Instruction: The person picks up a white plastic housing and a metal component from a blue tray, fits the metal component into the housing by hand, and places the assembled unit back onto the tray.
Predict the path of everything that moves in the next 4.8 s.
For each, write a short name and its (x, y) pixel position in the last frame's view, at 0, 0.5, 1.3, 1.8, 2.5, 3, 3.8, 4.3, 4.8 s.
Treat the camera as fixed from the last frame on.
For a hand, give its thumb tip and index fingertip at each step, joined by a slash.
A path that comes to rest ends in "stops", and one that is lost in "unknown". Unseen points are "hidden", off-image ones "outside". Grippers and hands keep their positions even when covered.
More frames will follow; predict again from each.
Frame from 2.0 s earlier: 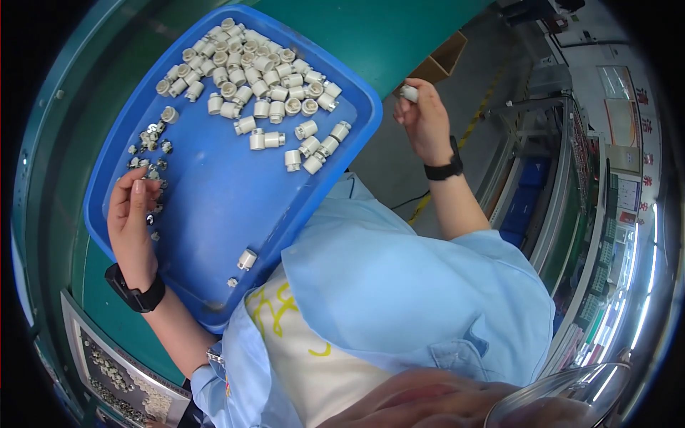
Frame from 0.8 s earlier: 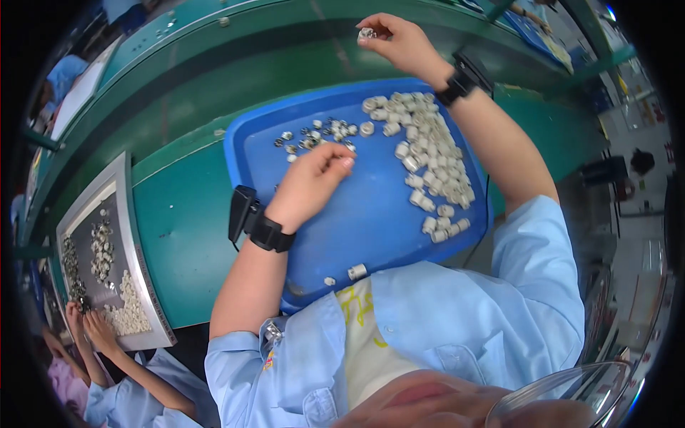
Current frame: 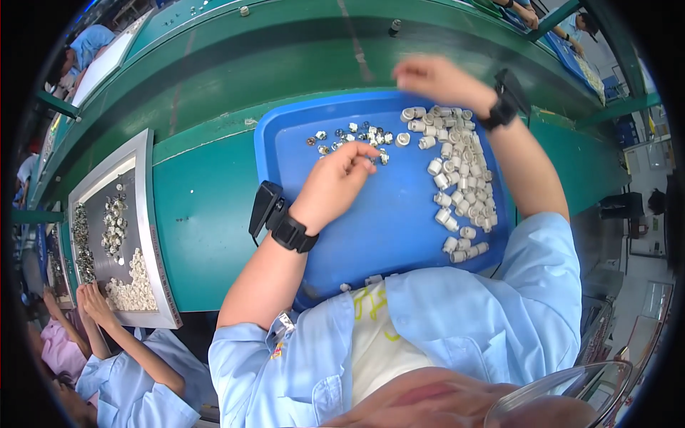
white plastic housing: (402, 139) (388, 151) (369, 146) (385, 171) (385, 170) (391, 189) (391, 191) (384, 175) (383, 174)
small metal component: hidden hidden (399, 148) (406, 164) (414, 156) (395, 168) (399, 173) (408, 170) (403, 176)
left hand: (369, 164)/(374, 157) (373, 148)/(376, 141) (364, 144)/(367, 136) (382, 168)/(388, 156) (378, 165)/(385, 154) (388, 174)/(394, 165) (392, 181)/(391, 179) (377, 158)/(387, 162) (377, 157)/(385, 162)
right hand: (401, 86)/(394, 75) (391, 166)/(386, 141) (402, 155)/(394, 144) (416, 172)/(401, 149) (421, 163)/(404, 139) (403, 179)/(394, 155) (406, 178)/(400, 163) (413, 175)/(407, 159) (405, 183)/(400, 164)

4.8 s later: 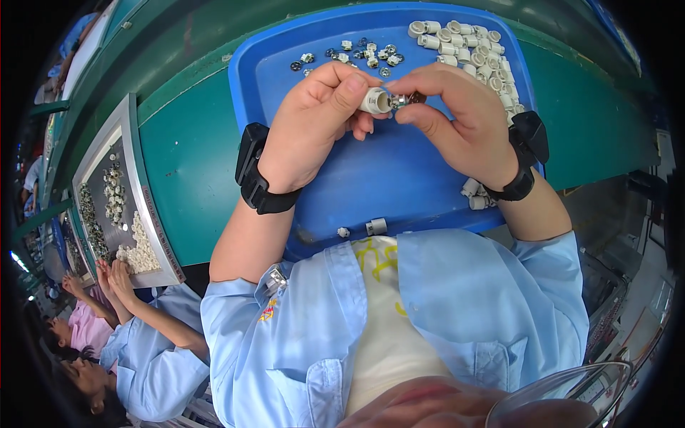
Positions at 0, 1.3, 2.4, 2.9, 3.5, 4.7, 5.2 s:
white plastic housing: (375, 101) (378, 98) (377, 107) (374, 103) (373, 102) (365, 105) (371, 115)
left hand: (360, 78)/(377, 85) (382, 114)/(382, 73) (388, 127)/(387, 89) (384, 123)/(382, 86) (389, 112)/(391, 81) (383, 114)/(391, 87) (391, 125)/(395, 99)
right hand: (404, 111)/(396, 86) (412, 116)/(411, 90) (420, 118)/(411, 97) (419, 115)/(412, 96) (416, 114)/(417, 100) (422, 111)/(419, 97) (422, 111)/(416, 95)

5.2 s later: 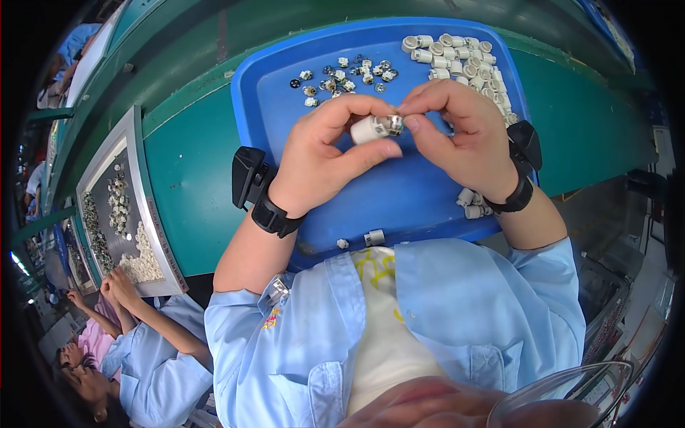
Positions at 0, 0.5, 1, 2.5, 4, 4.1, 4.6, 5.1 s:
white plastic housing: (366, 131) (344, 128) (345, 127) (364, 112) (371, 127) (371, 127) (370, 130) (383, 155)
small metal component: (395, 125) (384, 117) (380, 118) (404, 106) (391, 124) (391, 124) (390, 129) (398, 154)
left hand: (385, 139)/(388, 114) (379, 129)/(383, 106) (376, 130)/(384, 107) (379, 131)/(372, 91) (391, 145)/(369, 124) (391, 145)/(368, 124) (389, 149)/(365, 128) (395, 173)/(376, 151)
right hand: (414, 125)/(408, 110) (407, 128)/(405, 111) (400, 130)/(390, 94) (418, 118)/(413, 98) (410, 129)/(401, 115) (410, 129)/(402, 116) (413, 141)/(406, 130) (406, 156)/(409, 137)

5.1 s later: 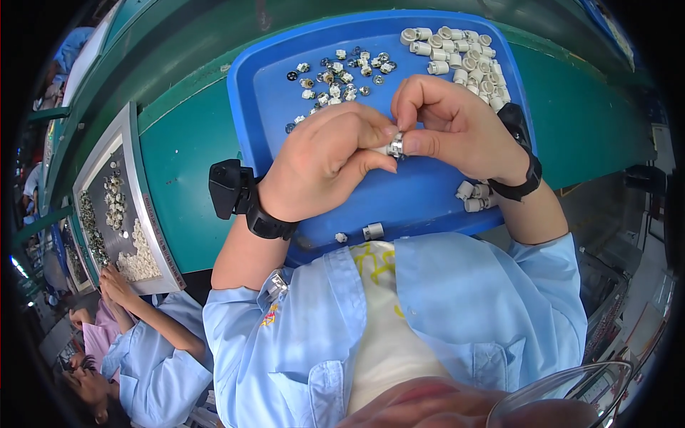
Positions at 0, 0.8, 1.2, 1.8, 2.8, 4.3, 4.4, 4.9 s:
white plastic housing: (382, 147) (385, 134) (380, 128) (400, 144) (385, 158) outside outside outside
small metal component: (397, 146) (398, 134) (396, 130) (394, 150) (391, 157) outside outside hidden
left hand: (394, 164)/(375, 142) (397, 162)/(376, 122) (391, 151)/(359, 78) (387, 139)/(386, 57) (379, 144)/(393, 66) (348, 72)/(358, 61) (355, 76)/(364, 67) (369, 90)/(376, 86)
right hand: (406, 147)/(409, 128) (412, 142)/(399, 117) (403, 144)/(383, 111) (388, 171)/(373, 122) (379, 176)/(367, 122) outside outside outside

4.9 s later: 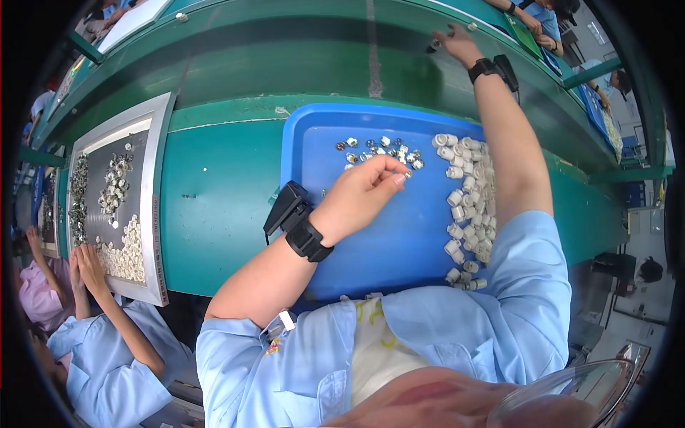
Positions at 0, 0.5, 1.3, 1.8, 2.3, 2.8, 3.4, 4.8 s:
white plastic housing: (445, 153) (444, 163) (397, 163) (394, 168) (411, 191) (406, 198) (401, 207) (399, 204)
small metal component: hidden hidden (415, 163) (414, 168) (427, 188) (416, 202) (417, 198) (417, 194)
left hand: (402, 181)/(406, 177) (395, 167)/(400, 164) (394, 158)/(395, 148) (395, 164)/(395, 156) (408, 189)/(413, 178) (411, 200)/(415, 198) (401, 180)/(409, 200) (398, 178)/(405, 194)
right hand: (438, 35)/(448, 31) (441, 169)/(443, 147) (421, 168)/(423, 155) (419, 169)/(422, 160) (423, 199)/(427, 181) (419, 211)/(418, 187) (416, 213)/(415, 192) (423, 205)/(421, 189)

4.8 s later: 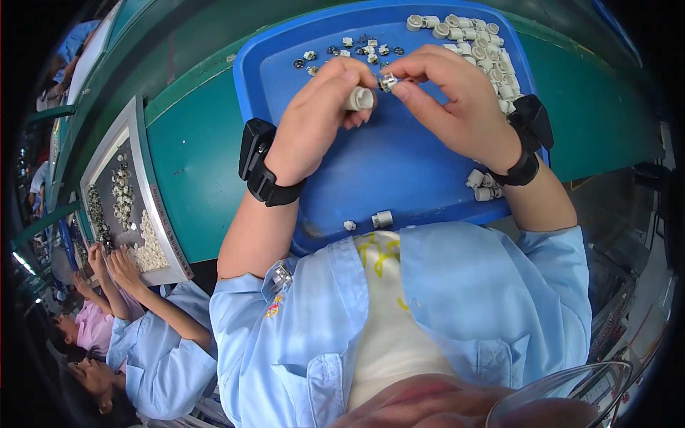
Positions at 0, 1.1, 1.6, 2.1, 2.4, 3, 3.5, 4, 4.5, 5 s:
white plastic housing: (360, 98) (369, 94) (373, 95) (376, 96) (376, 96) (371, 97) (379, 117) (375, 111) (371, 104) (397, 58)
small metal component: (387, 82) (382, 91) (385, 93) (387, 94) (387, 94) (383, 95) (389, 114) (388, 120) (381, 107) (417, 57)
left hand: (354, 69)/(376, 88) (363, 72)/(369, 84) (369, 82)/(368, 83) (369, 89)/(370, 83) (370, 91)/(370, 83) (364, 89)/(367, 85) (382, 105)/(376, 104) (381, 107)/(377, 104) (354, 77)/(364, 50) (352, 67)/(353, 50)

